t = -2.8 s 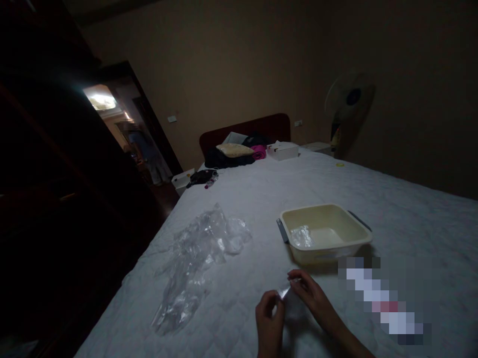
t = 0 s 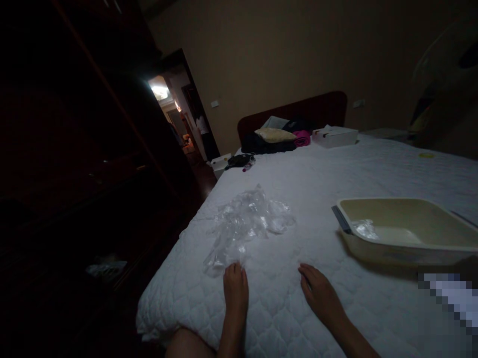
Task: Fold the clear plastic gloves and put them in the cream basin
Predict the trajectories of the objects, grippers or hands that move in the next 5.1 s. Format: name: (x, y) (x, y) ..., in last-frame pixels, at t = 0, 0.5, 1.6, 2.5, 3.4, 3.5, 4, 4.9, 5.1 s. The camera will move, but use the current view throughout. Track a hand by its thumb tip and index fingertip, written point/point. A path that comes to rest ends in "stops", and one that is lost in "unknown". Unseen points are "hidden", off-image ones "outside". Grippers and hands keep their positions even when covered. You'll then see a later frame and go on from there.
clear plastic glove: (227, 255) (231, 261) (285, 309) (293, 314) (291, 317) (292, 314) (303, 292) (301, 285) (298, 281)
left hand: (241, 270)/(242, 265) (224, 261)/(227, 261) (247, 283)/(253, 268) (245, 284)/(272, 295) (263, 289)/(273, 292) (262, 285)/(271, 283) (273, 255)/(277, 250) (278, 285)/(282, 272) (276, 284)/(279, 272)
right hand: (304, 278)/(298, 269) (304, 278)/(299, 270) (302, 289)/(305, 293) (307, 278)/(309, 272) (307, 294)/(306, 307) (310, 284)/(309, 294) (313, 243)/(312, 244) (305, 256)/(302, 250) (309, 267)/(308, 269)

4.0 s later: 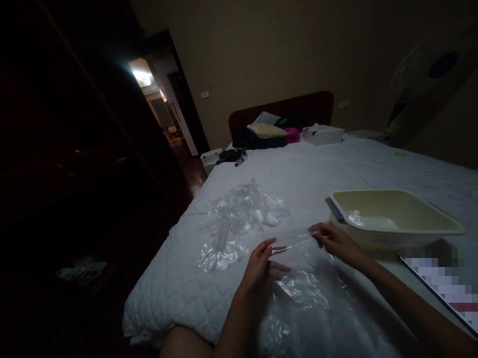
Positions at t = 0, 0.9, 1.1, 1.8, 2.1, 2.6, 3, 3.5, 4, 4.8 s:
clear plastic glove: (302, 278) (298, 273) (294, 270) (301, 271) (301, 272) (302, 268) (298, 263) stops
left hand: (273, 246)/(275, 241) (276, 275)/(279, 262) (273, 274)/(276, 262) (284, 296)/(290, 290) (287, 297)/(291, 295) (286, 298)/(290, 296) (281, 293)/(288, 290) (287, 297)/(292, 298) (288, 297)/(291, 297) (287, 296)/(292, 294)
right hand: (312, 232)/(309, 233) (301, 246)/(297, 240) (305, 255)/(303, 257) (304, 331)/(296, 331) (302, 326)/(297, 332) (302, 308)/(290, 300) (302, 280)/(294, 272) (300, 274)/(296, 275) (301, 272)/(301, 274) (309, 270)/(306, 268)

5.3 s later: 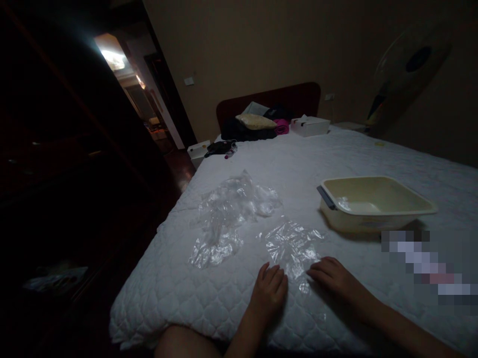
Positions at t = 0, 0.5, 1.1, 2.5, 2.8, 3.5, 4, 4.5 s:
clear plastic glove: (293, 250) (293, 249) (293, 248) (292, 246) (292, 248) (298, 252) (304, 252) (306, 251)
left hand: (284, 284)/(288, 280) (292, 291)/(296, 285) (294, 293)/(296, 286) (293, 293)/(296, 287) (291, 291)/(296, 284) (301, 293)/(306, 285) (304, 296)/(308, 285) (307, 299)/(311, 289)
right hand: (317, 277)/(306, 275) (317, 290)/(304, 287) (314, 285)/(298, 281) (298, 268)/(293, 269) (305, 262)/(299, 260) (332, 274)/(317, 270) (326, 285)/(315, 285) (318, 279)/(313, 271)

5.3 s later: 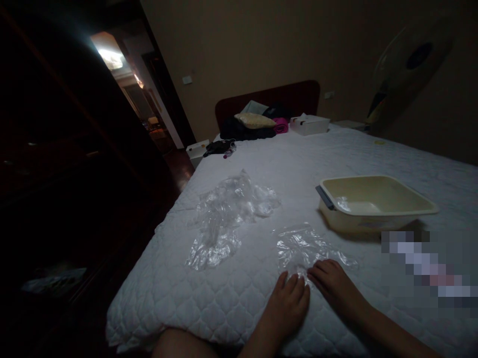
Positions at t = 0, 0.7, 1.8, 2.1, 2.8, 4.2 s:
left hand: (305, 301)/(309, 289) (305, 299)/(309, 289) (315, 302)/(319, 291) (317, 304)/(321, 293) (315, 301)/(319, 295) (329, 312)/(329, 290)
right hand: (311, 275)/(308, 276) (344, 276)/(339, 270) (344, 280)/(335, 276) (330, 271)/(323, 262) (357, 259)/(351, 253) (330, 248)/(324, 244)

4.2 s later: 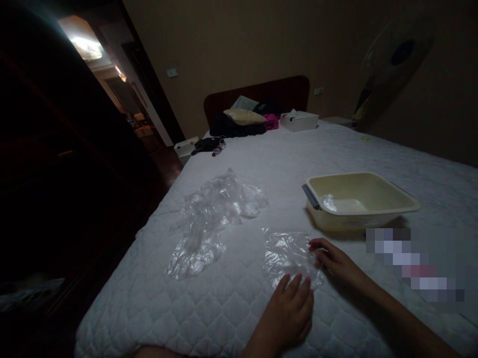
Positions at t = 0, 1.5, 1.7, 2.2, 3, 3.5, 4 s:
left hand: (312, 318)/(314, 294) (338, 306)/(330, 280) (345, 310)/(333, 284) (345, 315)/(335, 288) (342, 316)/(336, 291) (332, 304)/(325, 280) (269, 260)/(273, 256)
right hand: (314, 250)/(309, 246) (335, 265)/(324, 261) (336, 266)/(325, 263) (332, 263)/(324, 264) (318, 259)/(323, 260) (319, 249)/(317, 251) (309, 245)/(312, 243)

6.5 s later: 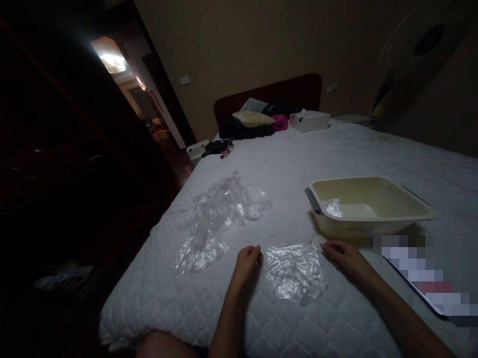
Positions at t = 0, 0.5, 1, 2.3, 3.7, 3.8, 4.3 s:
clear plastic glove: (294, 271) (293, 272) (293, 273) (293, 277) (290, 286) (289, 286) (280, 285)
left hand: (261, 246)/(262, 259) (270, 255)/(268, 260) (270, 255)/(269, 260) (271, 263)/(269, 259) (262, 273)/(270, 267) (262, 273)/(269, 268) (258, 272)/(266, 266)
right hand: (320, 245)/(321, 249) (313, 253)/(315, 258) (310, 250)/(314, 258) (307, 257)/(311, 260) (314, 272)/(310, 270) (315, 275)/(308, 267) (299, 280)/(291, 266)

